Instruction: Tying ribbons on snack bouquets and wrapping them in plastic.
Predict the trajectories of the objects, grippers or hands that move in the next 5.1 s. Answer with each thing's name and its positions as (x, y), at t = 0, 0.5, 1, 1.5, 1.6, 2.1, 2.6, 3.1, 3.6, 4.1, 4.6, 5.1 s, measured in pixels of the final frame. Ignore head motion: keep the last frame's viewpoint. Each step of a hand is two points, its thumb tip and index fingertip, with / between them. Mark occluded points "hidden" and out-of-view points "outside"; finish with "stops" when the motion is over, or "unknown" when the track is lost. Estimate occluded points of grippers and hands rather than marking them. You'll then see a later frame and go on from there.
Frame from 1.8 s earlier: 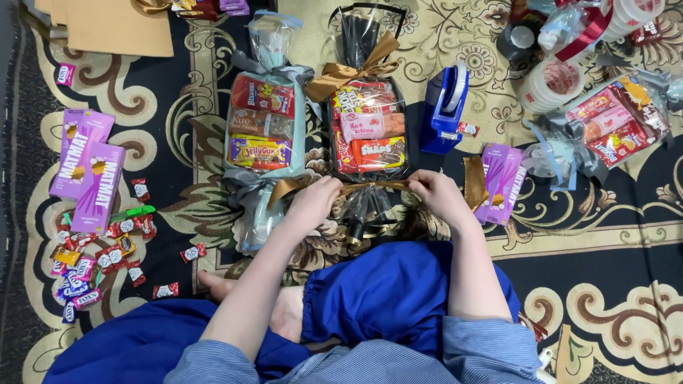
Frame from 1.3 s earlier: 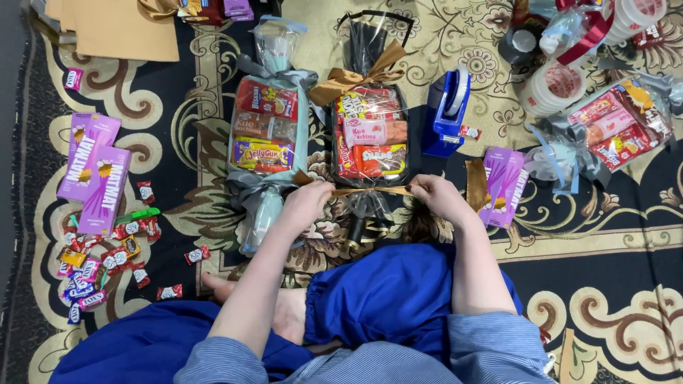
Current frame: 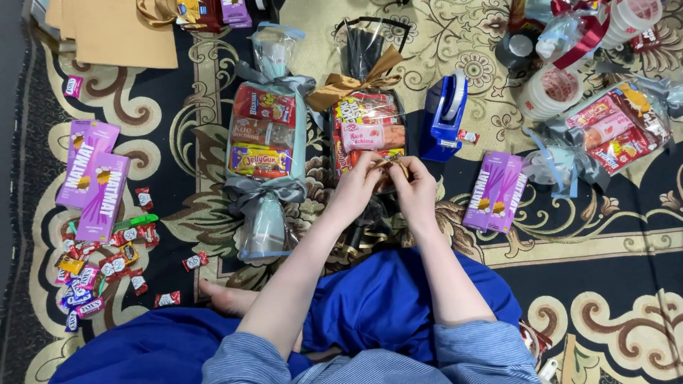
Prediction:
gold satin ribbon: (385, 167) (384, 170) (378, 176) (377, 177) (375, 177) (373, 187) (375, 190) (383, 191) (377, 192) stops
left hand: (381, 170)/(384, 164) (372, 180)/(376, 174) (381, 185)/(377, 194) (375, 179)/(377, 192) (374, 176)/(375, 190) (371, 191)/(375, 179) (372, 190)/(379, 188) (372, 188)/(373, 187) (335, 203)/(339, 193) (341, 201)/(346, 195) (333, 199)/(339, 196) (364, 233)/(370, 224)
right hand: (389, 167)/(388, 168) (393, 167)/(392, 164) (382, 184)/(385, 172) (386, 182)/(386, 173) (386, 184)/(386, 177) (375, 196)/(381, 187) (376, 188)/(379, 187) (397, 185)/(396, 183) (415, 192)/(415, 187) (413, 200)/(411, 192) (416, 197)/(413, 190) (401, 208)/(401, 197)

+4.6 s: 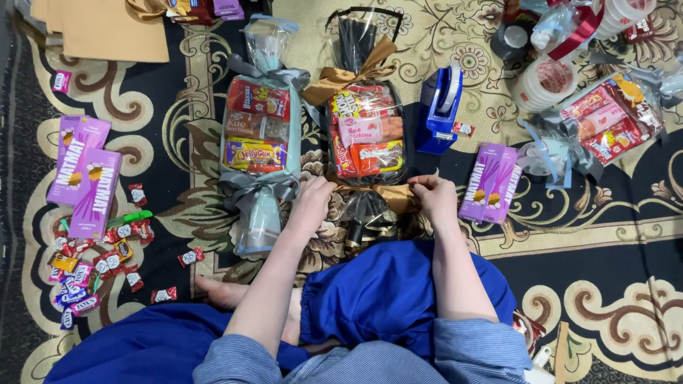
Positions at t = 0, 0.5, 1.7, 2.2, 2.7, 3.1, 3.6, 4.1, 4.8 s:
gold satin ribbon: (377, 190) (367, 192) (357, 198) stops
left hand: (330, 193)/(336, 191) (361, 227)/(367, 217) (360, 234)/(347, 209) (340, 229)/(339, 221) (335, 237)/(337, 235) (337, 242)/(342, 238) (341, 230)/(347, 214) (351, 220)/(353, 209) (354, 203)/(353, 204)
right hand: (414, 190)/(411, 183) (398, 201)/(398, 190) (390, 237)/(393, 238) (382, 162)/(409, 155) (373, 173)/(400, 139) (349, 177)/(362, 143) (373, 230)/(375, 228) (365, 225)/(364, 212) (364, 220)/(364, 212)

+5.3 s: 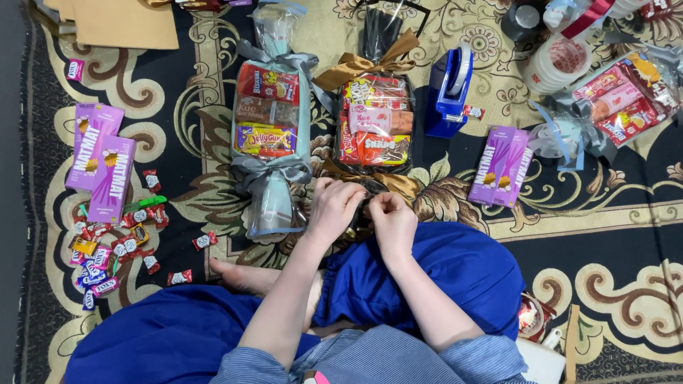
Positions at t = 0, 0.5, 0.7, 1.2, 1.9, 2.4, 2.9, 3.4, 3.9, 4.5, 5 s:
gold satin ribbon: (377, 178) (377, 178) (377, 178) (377, 178) (377, 178) (377, 178) (369, 177) (364, 170) (355, 168) (363, 180) (365, 182)
left hand: (364, 189)/(363, 193) (358, 221)/(365, 214) (357, 204)/(366, 208) (336, 198)/(345, 194) (379, 239)/(381, 237) (363, 214)/(369, 213) (339, 176)/(337, 174) (326, 158)/(334, 150) (369, 197)/(359, 199) (331, 180)/(330, 183) (332, 176)/(328, 175)
right hand: (376, 203)/(374, 204) (384, 213)/(392, 198) (383, 214)/(383, 204) (373, 224)/(379, 223) (370, 165)/(373, 131) (410, 194)/(415, 192) (410, 187)/(412, 182) (412, 181)/(420, 178) (367, 227)/(368, 222) (401, 192)/(409, 187) (406, 198)/(408, 192)

